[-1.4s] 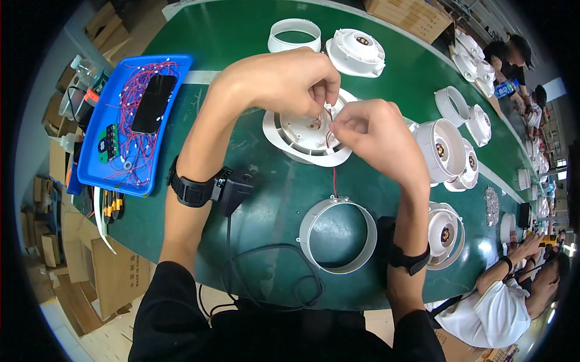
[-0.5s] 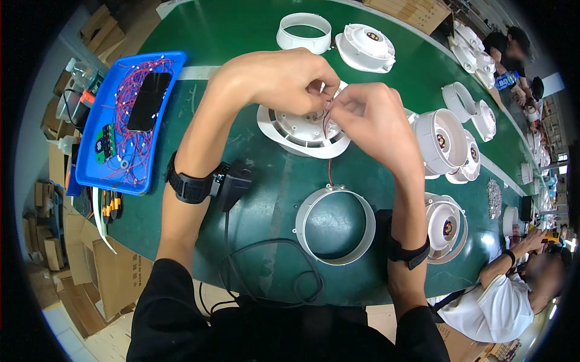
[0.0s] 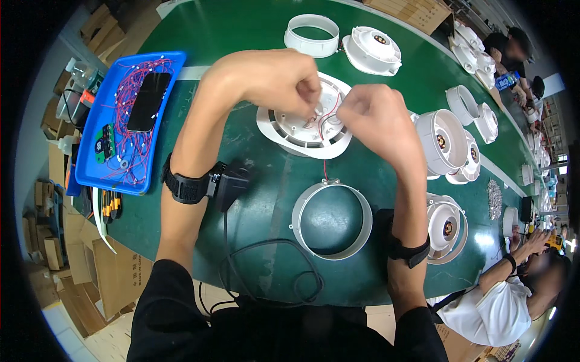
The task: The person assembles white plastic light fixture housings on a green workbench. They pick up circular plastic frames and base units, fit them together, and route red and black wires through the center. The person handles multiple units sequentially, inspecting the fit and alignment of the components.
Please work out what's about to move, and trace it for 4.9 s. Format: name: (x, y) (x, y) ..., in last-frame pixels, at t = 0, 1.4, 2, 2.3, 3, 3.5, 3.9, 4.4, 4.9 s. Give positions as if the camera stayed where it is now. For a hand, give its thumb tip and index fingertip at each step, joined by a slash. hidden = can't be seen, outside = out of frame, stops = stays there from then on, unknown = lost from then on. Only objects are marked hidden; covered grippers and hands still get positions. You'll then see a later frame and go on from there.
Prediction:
white plastic ring with red wire: (332, 220) (415, 316) (453, 0) outside outside outside (293, 26) (416, 10) hidden
white vented fixture base: (305, 118) (309, 117) (304, 106) (320, 121) (276, 121) stops
left hand: (303, 112)/(300, 107) (309, 105)/(303, 87) (325, 157)/(339, 120) (335, 103)/(339, 90) (255, 85)/(259, 83) (357, 22)/outside outside unknown
right hand: (343, 111)/(348, 111) (417, 349)/(424, 281) unknown

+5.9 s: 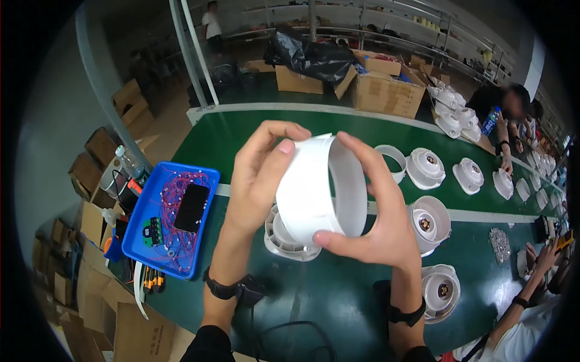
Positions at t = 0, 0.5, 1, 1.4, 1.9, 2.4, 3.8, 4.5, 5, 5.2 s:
white plastic ring with red wire: (322, 190) (366, 160) (297, 113) (253, 148) (259, 145) stops
white vented fixture base: (290, 237) (290, 237) (290, 237) (290, 237) (310, 230) (303, 231) (372, 173) stops
white plastic ring with red wire: (440, 295) (440, 295) (440, 295) (440, 295) (440, 295) (440, 295) (440, 295) (423, 290) (379, 244) (359, 204)
white vented fixture base: (440, 291) (440, 291) (440, 291) (440, 291) (440, 291) (440, 291) (440, 291) (422, 287) (347, 299) (347, 299)
left hand: (293, 149)/(302, 133) (329, 217)/(348, 161) (265, 122)/(274, 130) (245, 168)/(243, 172) (308, 211)/(307, 202) (299, 202)/(304, 189) (379, 232)/(379, 229) (386, 307)/(395, 301) (340, 261)/(336, 253) (329, 174)/(338, 185)
right hand: (319, 236)/(343, 140) (434, 145)/(374, 132) (390, 160)/(382, 131) (365, 180)/(361, 132) (337, 208)/(327, 166) (323, 209)/(319, 192) (322, 321)/(334, 309) outside outside/(340, 344) (402, 253)/(399, 188)

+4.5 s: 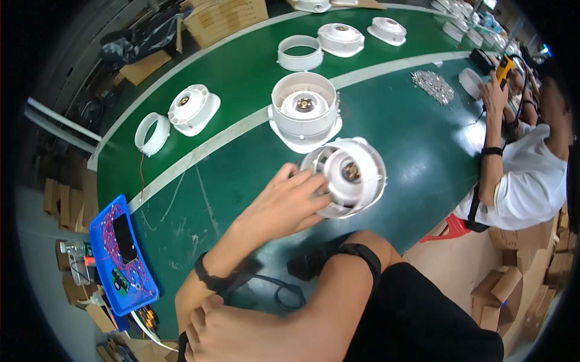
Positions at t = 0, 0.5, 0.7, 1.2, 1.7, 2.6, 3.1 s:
white plastic ring with red wire: (344, 179) (200, 174) (152, 154) (135, 151) (124, 124) (110, 129) (120, 116)
white vented fixture base: (347, 175) (265, 231) stops
left hand: (318, 216)/(323, 205) (197, 209)/(195, 202) (128, 147)/(149, 144) (107, 128)/(124, 149) (122, 137)/(100, 94) (89, 153)/(107, 105) (136, 152)/(96, 105)
right hand: outside/(238, 350) (232, 327)/(194, 311) (167, 185)/(122, 127) (142, 123)/(151, 82) (136, 110)/(163, 63) (139, 101)/(154, 63) (142, 116)/(151, 73)

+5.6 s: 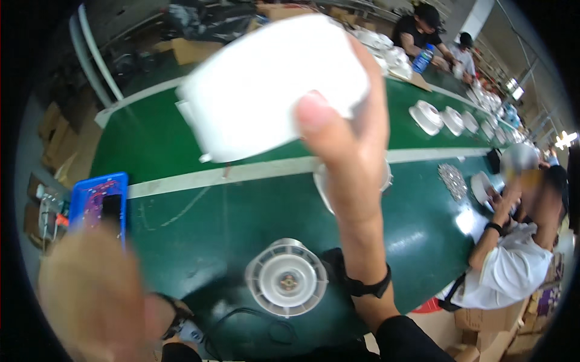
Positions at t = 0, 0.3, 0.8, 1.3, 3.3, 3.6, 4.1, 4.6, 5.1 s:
white plastic ring with red wire: (274, 89) (172, 106) hidden (57, 84) (126, 215) (186, 131) (155, 160) stops
white vented fixture base: (286, 278) (286, 278) (286, 278) (286, 278) (286, 278) (286, 278) (286, 278) (285, 224) (205, 122)
right hand: (291, 112)/(335, 36) (245, 180)/(336, 45) (280, 169)/(307, 50) (341, 150)/(328, 58) (295, 105)/(266, 120) (241, 183)/(234, 159) (255, 210)/(241, 188) (262, 208)/(240, 187) (298, 174)/(281, 150)

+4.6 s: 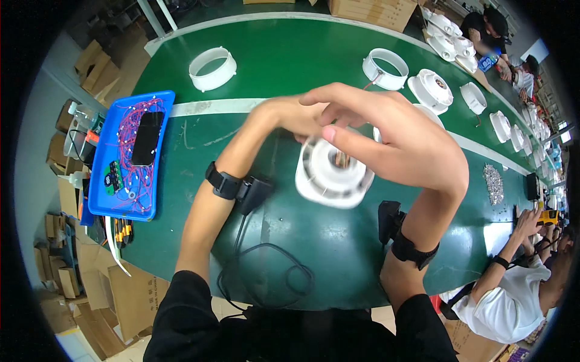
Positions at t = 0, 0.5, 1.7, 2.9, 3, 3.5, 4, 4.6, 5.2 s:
white vented fixture base: (335, 167) (271, 49) (304, 40) stops
white plastic ring with red wire: (426, 118) hidden (408, 59) outside outside outside (399, 33) (402, 39) (388, 22)
left hand: (334, 137)/(338, 124) (298, 72)/(291, 50) (368, 108)/(340, 87) (377, 124)/outside (381, 126)/outside (362, 32)/outside (303, 4)/outside (348, 28)/outside (319, 4)/outside
right hand: (335, 131)/(313, 105) (380, 107)/(365, 81) (445, 40)/(418, 27) (468, 42)/(428, 11) (448, 31)/(406, 7) (425, 35)/(401, 4) (426, 57)/(384, 12) (429, 60)/(380, 14) (419, 52)/(381, 16)

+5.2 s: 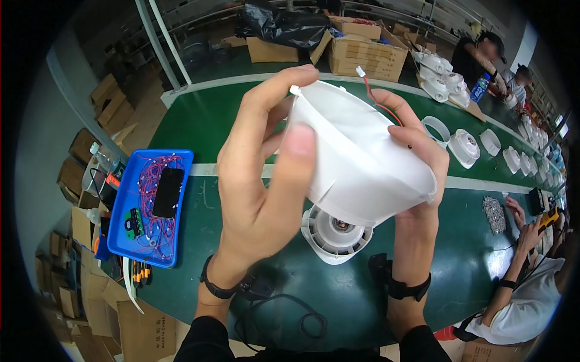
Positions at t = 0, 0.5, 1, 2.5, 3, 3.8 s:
white plastic ring with red wire: (361, 154) (356, 150) (352, 148) (357, 117) (249, 89) (213, 124)
left hand: (313, 138)/(306, 74) (352, 176)/(301, 72) (321, 146)/(297, 66) (324, 141)/(294, 55) (222, 95)/(223, 97) (335, 204)/(331, 195)
right hand: (404, 128)/(371, 91) (407, 125)/(372, 90) (410, 123)/(377, 90) (408, 100)/(396, 79) (366, 129)/(367, 97) (350, 146)/(349, 115)

